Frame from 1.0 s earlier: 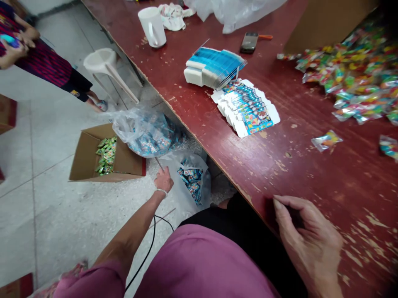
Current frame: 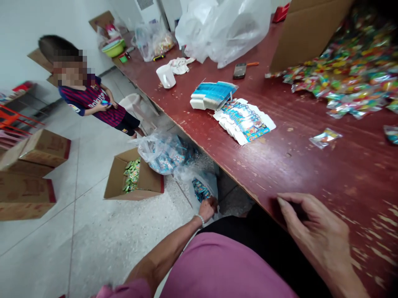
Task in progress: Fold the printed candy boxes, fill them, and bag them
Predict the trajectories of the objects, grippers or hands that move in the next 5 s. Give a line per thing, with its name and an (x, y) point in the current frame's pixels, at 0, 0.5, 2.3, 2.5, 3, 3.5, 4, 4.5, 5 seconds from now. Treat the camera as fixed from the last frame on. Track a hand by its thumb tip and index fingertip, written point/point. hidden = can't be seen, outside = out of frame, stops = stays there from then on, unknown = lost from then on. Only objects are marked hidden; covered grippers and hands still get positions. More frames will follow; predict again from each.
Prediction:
small clear plastic bag of blue boxes: (200, 187) (210, 199) (211, 195) stops
blue printed candy box: hidden hidden (279, 245) (277, 237) (288, 212) (279, 205) (276, 221) (282, 231) (282, 233)
left hand: (220, 206)/(218, 202) (211, 194)/(212, 191) (297, 281)/(295, 262) (311, 280)/(305, 266) (325, 250)/(301, 225) (297, 221)/(289, 172) (291, 226)/(281, 193) (301, 226)/(280, 192) (288, 200)/(300, 239)

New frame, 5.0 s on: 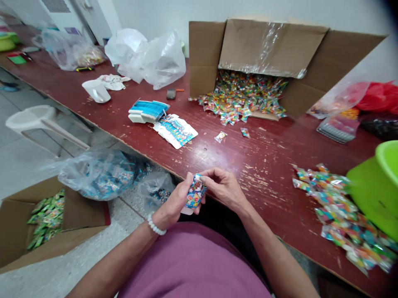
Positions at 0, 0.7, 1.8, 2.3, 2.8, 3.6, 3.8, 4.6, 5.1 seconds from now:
blue printed candy box: (195, 194) (195, 195) (185, 193) (184, 193) (180, 195) (177, 194) (181, 195) (178, 199) (158, 199)
left hand: (194, 173)/(206, 195) (198, 186)/(201, 184) (190, 199)/(192, 185) (189, 197)/(190, 181) (185, 186)/(187, 176) (179, 179)/(187, 172) (183, 178)/(189, 174) (178, 174)/(193, 178) (153, 182)/(162, 181)
right hand: (200, 177)/(199, 180) (214, 142)/(212, 141) (189, 178)/(187, 175) (189, 178)/(186, 180) (189, 185)/(184, 187) (186, 184)/(189, 178) (183, 187)/(185, 189) (180, 185)/(181, 188) (184, 190)/(186, 177)

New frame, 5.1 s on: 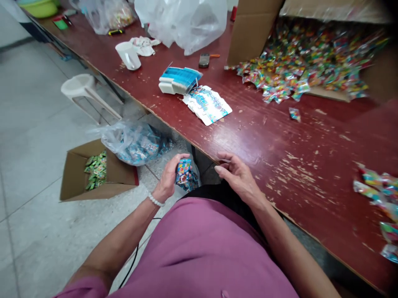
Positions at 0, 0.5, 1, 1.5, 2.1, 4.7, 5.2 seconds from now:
blue printed candy box: hidden hidden hidden (215, 122) (214, 112) hidden hidden
left hand: (181, 155)/(189, 155) (201, 126)/(198, 115) (216, 120)/(206, 112) (214, 120)/(210, 113) (202, 107)/(202, 111) unknown
right hand: (214, 167)/(216, 155) (227, 156)/(226, 154) (233, 157)/(232, 156) (230, 151)/(231, 147) (238, 144)/(238, 141) unknown

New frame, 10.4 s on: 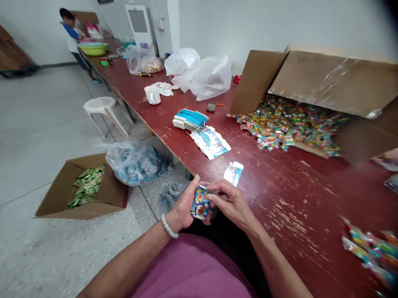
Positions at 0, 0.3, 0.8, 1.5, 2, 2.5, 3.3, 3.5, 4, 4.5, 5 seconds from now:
blue printed candy box: (233, 174) (233, 174) (233, 174) (233, 176) (231, 180) (225, 198) (208, 204) (213, 211) (218, 186) (218, 193) (219, 195)
left hand: (200, 177)/(214, 185) (202, 177)/(218, 191) (203, 181)/(212, 185) (189, 184)/(189, 176) (231, 190)/(227, 175) (234, 204)/(239, 206) (226, 214)/(219, 214) (229, 222)/(220, 216) (227, 199)/(223, 190) (225, 192)/(218, 179) (226, 187)/(216, 171)
right hand: (208, 194)/(209, 195) (206, 190)/(206, 189) (204, 190)/(203, 191) (236, 175)/(237, 170) (232, 174)/(236, 172) (230, 182)/(232, 185) (222, 206)/(223, 199) (220, 206)/(221, 198) (224, 186)/(222, 190) (224, 183)/(222, 178) (227, 178)/(223, 179)

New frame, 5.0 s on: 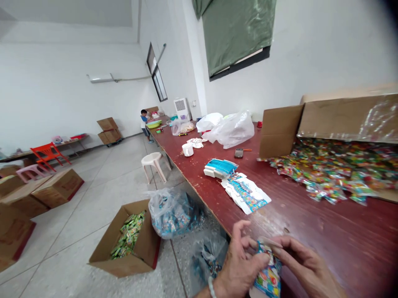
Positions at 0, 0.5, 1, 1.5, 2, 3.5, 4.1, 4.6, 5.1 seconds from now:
blue printed candy box: (267, 272) (267, 277) (261, 270) (264, 247) (257, 246) (261, 275) (240, 260) hidden hidden
clear-wrapped colorful candy: hidden hidden hidden (325, 196) (313, 222) hidden hidden hidden hidden
left hand: (273, 259)/(257, 231) (262, 239)/(278, 250) (264, 234)/(276, 244) (269, 239)/(258, 228) (265, 250)/(252, 245) (259, 234)/(279, 249) (242, 240)/(252, 235) (226, 221)/(226, 215) (258, 206)/(246, 195)
right hand: (271, 245)/(269, 246) (268, 251)/(268, 257) (271, 251)/(265, 254) (311, 194)/(315, 184) (314, 216)/(310, 217) (271, 258)/(264, 256) (253, 269)/(245, 248) (275, 259)/(271, 252) (278, 257)/(271, 252)

